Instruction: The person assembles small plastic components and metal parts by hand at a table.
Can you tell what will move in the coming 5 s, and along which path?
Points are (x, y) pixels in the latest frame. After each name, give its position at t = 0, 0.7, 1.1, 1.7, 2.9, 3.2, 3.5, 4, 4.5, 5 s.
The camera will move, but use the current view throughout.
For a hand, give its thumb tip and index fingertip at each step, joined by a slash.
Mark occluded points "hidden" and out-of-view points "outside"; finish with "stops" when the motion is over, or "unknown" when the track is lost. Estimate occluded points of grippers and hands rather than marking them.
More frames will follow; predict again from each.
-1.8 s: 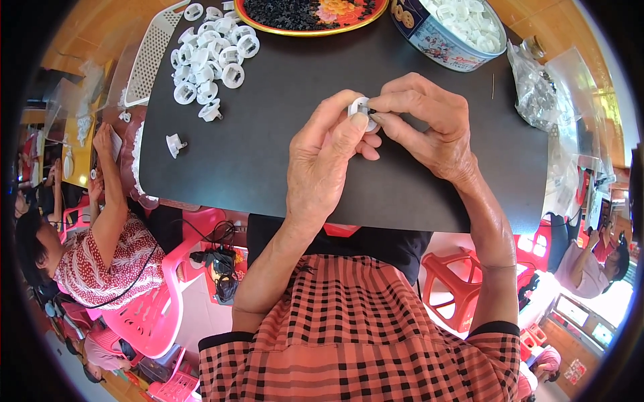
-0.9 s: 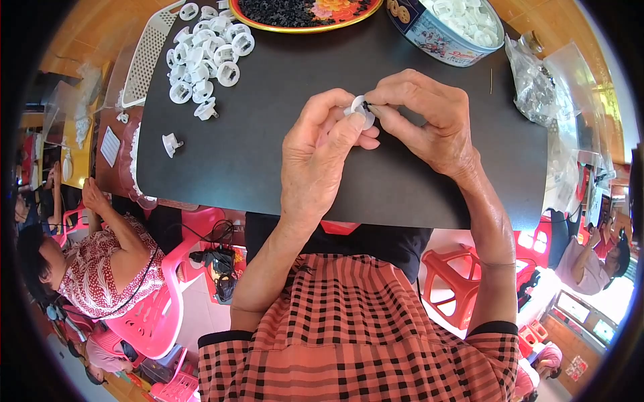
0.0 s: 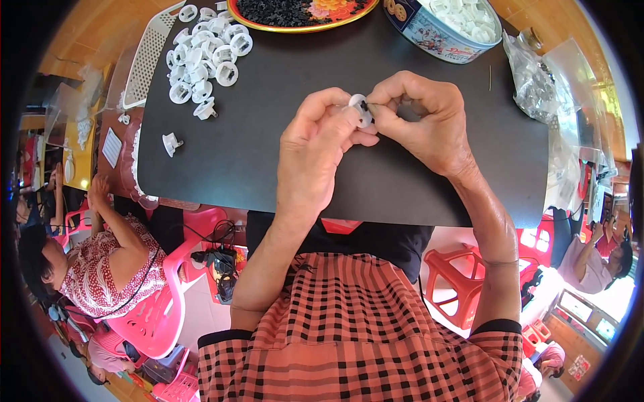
left hand: (349, 112)/(352, 97) (363, 124)/(358, 105) (342, 109)/(353, 98) (345, 111)/(356, 100) (341, 112)/(353, 99) (343, 110)/(356, 101) (343, 111)/(355, 100) (339, 111)/(354, 98) (346, 115)/(363, 102) (332, 104)/(344, 94)
right hand: (373, 112)/(375, 105) (374, 112)/(375, 109) (374, 115)/(384, 113) (380, 108)/(385, 107) (372, 111)/(370, 106) (373, 113)/(372, 108) (373, 112)/(370, 107) (372, 104)/(369, 100) (368, 110)/(366, 100) (361, 125)/(365, 102)

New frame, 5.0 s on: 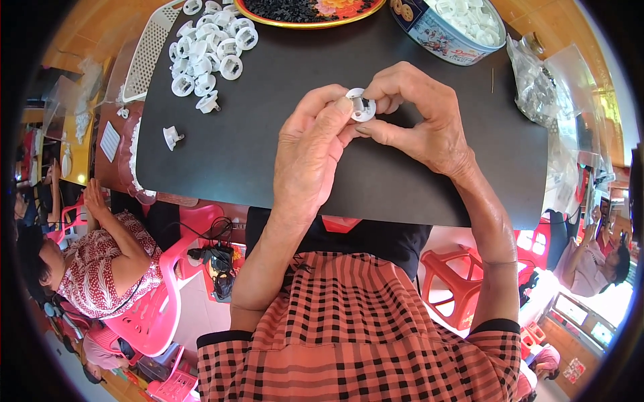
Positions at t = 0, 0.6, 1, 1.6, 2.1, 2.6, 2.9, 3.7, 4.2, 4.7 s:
left hand: (340, 101)/(351, 91) (339, 105)/(352, 94) (343, 104)/(351, 93) (355, 111)/(358, 100) (345, 104)/(352, 96) (336, 104)/(350, 95) (336, 100)/(348, 91) (352, 109)/(356, 100) (345, 106)/(358, 99) (341, 104)/(356, 94)
right hand: (367, 123)/(372, 100) (367, 123)/(373, 105) (377, 119)/(376, 101) (381, 113)/(381, 104) (377, 119)/(374, 102) (367, 126)/(369, 109) (369, 122)/(369, 103) (376, 118)/(376, 107) (379, 114)/(376, 105) (392, 97)/(384, 89)

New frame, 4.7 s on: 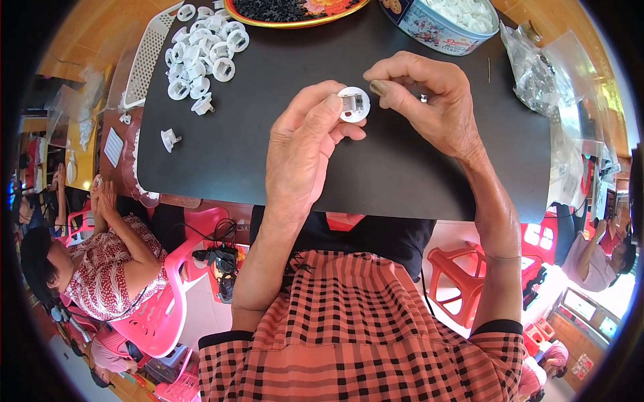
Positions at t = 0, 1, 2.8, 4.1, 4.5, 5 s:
small black plastic insert: (359, 103) (359, 104) (367, 115) (357, 109) (359, 111) (365, 109)
left hand: (330, 98)/(346, 87) (331, 98)/(346, 89) (336, 102)/(351, 98) (351, 109)/(348, 97) (350, 110)/(346, 101) (332, 96)/(366, 108)
right hand: (382, 89)/(374, 82) (382, 94)/(372, 88) (381, 99)/(376, 100) (371, 107)/(364, 100) (367, 105)/(365, 98) (377, 103)/(363, 96)

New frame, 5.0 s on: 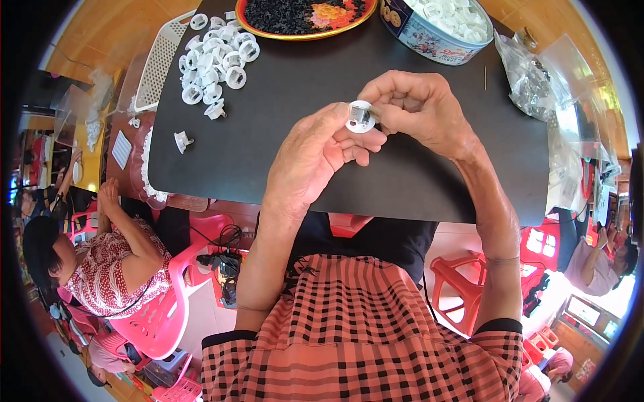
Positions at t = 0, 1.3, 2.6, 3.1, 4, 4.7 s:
white round plastic housing: (360, 117) (344, 105) (346, 106) (291, 62) hidden (225, 13)
small black plastic insert: (366, 117) (350, 103) hidden hidden hidden hidden
left hand: (337, 105)/(368, 116) (323, 101)/(347, 100) (328, 102)/(353, 102) (270, 62)/(299, 63) (221, 22)/(213, 23) (344, 98)/(348, 88)
right hand: (377, 112)/(365, 105) (362, 117)/(359, 99) (359, 119)/(358, 102) (380, 98)/(376, 81) (368, 105)/(364, 91) (440, 34)/(437, 24)

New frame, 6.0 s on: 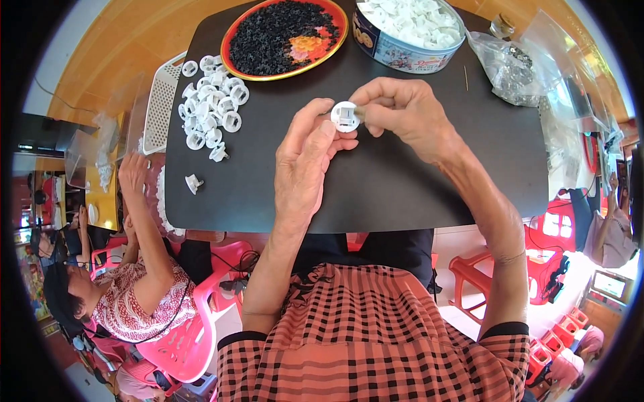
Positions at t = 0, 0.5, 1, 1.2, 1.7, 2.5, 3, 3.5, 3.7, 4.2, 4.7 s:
white round plastic housing: (346, 117) (339, 127) (326, 137) (324, 141) (326, 144) (333, 145) (333, 145) (334, 146) (334, 146) (353, 154) (358, 152)
small metal clip: (403, 116) (403, 116) (403, 116) (403, 116) (403, 116) (397, 109) (393, 118) (383, 123) (380, 118) (365, 122) (366, 118)
small metal clip: (407, 110) (407, 110) (407, 110) (407, 110) (406, 109) (393, 99) (393, 111) (385, 115) (378, 110) (363, 110) (362, 114)
left hand: (322, 121)/(332, 102) (319, 129)/(332, 114) (308, 139)/(322, 125) (303, 139)/(319, 128) (306, 142)/(321, 130) (313, 143)/(326, 133) (312, 143)/(325, 132) unknown
right hand: (362, 112)/(353, 108) (353, 127)/(346, 121) (353, 129)/(351, 138) (416, 90)/(410, 89) (416, 110)/(408, 101) (408, 103)/(400, 97) (403, 109)/(396, 105) (399, 113)/(395, 109) (394, 114)/(393, 111) (384, 118)/(382, 113) (374, 115)/(375, 111)

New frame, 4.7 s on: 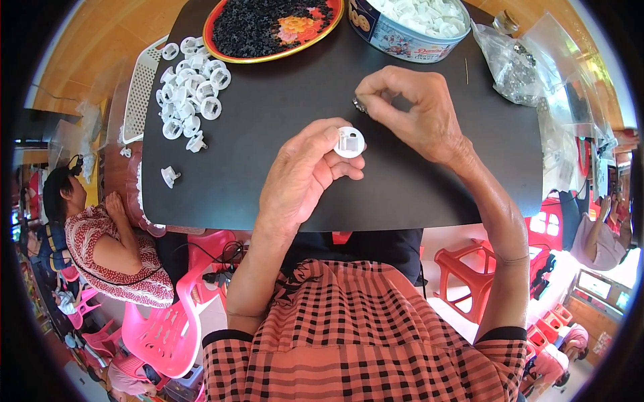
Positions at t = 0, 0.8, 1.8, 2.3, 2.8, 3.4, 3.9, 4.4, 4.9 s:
white round plastic housing: (349, 142) (338, 148) (333, 146) (318, 144) stops
small metal clip: (359, 106) (357, 114) (350, 112) (346, 111) (342, 116) (341, 119) (340, 122) (339, 124) (340, 128)
small metal clip: (356, 100) (370, 100) hidden hidden hidden hidden hidden hidden hidden
left hand: (329, 129)/(350, 128) (316, 137)/(339, 134) (309, 137)/(333, 133) (291, 135)/(318, 128) stops
right hand: (369, 102)/(370, 98) (385, 91)/(378, 87) (363, 123)/(359, 115) (365, 105)/(359, 99) (356, 114)/(351, 109) (355, 127)/(346, 124) (350, 112)/(349, 109) (351, 112)/(350, 108) (353, 132)/(351, 121)

